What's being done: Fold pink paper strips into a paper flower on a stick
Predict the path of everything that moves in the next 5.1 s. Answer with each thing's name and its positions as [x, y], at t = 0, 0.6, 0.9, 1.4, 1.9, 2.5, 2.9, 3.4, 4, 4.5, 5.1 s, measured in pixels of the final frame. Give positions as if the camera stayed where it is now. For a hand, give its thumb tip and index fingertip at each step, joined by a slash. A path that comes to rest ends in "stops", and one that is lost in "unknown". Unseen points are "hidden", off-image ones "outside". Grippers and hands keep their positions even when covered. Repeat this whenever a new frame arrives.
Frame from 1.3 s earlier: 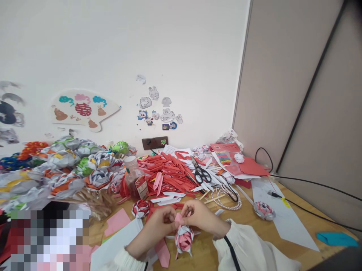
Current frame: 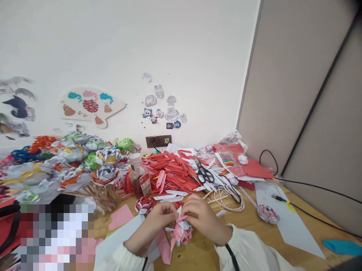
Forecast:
pink and white paper flower: [182, 231] [182, 228] [183, 224] [184, 226] [182, 232] [183, 228] [180, 224] [179, 224] [185, 219] [192, 228] [185, 232]
left hand: [183, 213]/[176, 217] [183, 212]/[177, 218] [176, 216]/[179, 219] [177, 216]/[179, 221] [178, 218]/[180, 224] [183, 211]/[176, 217] [179, 207]/[173, 214] [178, 204]/[173, 211] [182, 212]/[182, 207] [184, 209]/[182, 210] [186, 211]/[184, 218]
right hand: [180, 216]/[179, 220] [180, 215]/[180, 218] [181, 211]/[181, 214] [183, 213]/[180, 213] [182, 217]/[180, 218] [183, 214]/[177, 218] [188, 217]/[176, 218] [186, 220]/[175, 219] [185, 208]/[184, 205] [185, 207]/[183, 206] [185, 203]/[184, 202]

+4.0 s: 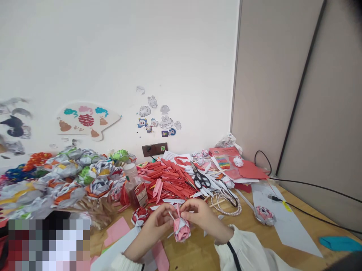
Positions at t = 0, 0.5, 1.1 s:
pink and white paper flower: [181, 228] [189, 238] [183, 242]
left hand: [177, 221]/[178, 216] [180, 218]/[179, 219] [183, 220]/[181, 228]

